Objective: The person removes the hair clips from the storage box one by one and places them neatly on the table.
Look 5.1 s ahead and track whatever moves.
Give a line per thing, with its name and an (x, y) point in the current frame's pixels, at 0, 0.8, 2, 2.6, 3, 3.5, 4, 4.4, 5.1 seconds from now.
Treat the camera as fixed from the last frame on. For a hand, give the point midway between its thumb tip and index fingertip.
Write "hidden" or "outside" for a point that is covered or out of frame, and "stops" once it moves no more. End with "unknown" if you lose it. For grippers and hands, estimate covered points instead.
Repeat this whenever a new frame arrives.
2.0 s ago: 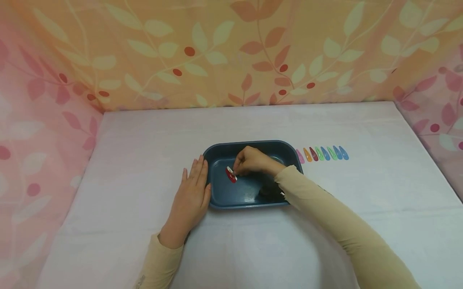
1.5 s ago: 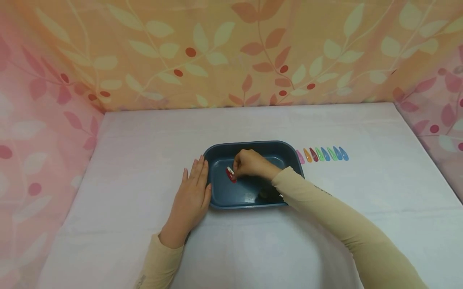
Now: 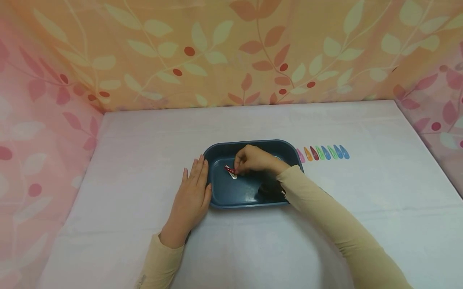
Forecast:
red hair clip: (231, 170) (238, 162) (277, 149) (293, 141) (305, 137) (313, 136) (327, 134) (338, 135) (349, 142)
right hand: (237, 171) (245, 164) (283, 154) (297, 146) (309, 143) (317, 141) (330, 139) (341, 140) (354, 146)

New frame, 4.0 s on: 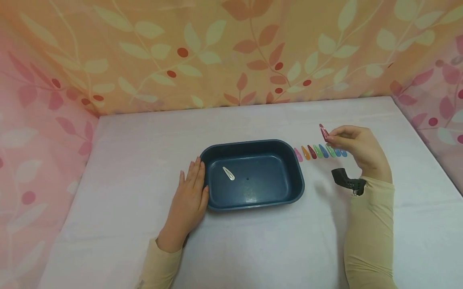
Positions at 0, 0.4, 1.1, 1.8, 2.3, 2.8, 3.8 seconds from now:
red hair clip: (324, 132) (334, 134) (346, 140) (348, 146) (348, 149) stops
right hand: (327, 138) (338, 138) (351, 144) (352, 148) (352, 151) (353, 151) (354, 144)

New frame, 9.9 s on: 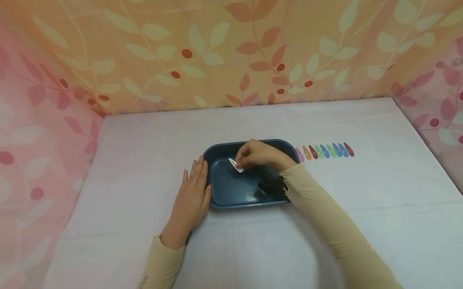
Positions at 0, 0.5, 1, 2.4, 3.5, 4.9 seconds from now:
white hair clip: (236, 165) (240, 160) (243, 158) (285, 146) (323, 138) (347, 139)
right hand: (236, 166) (240, 162) (243, 159) (285, 147) (323, 139) (350, 142)

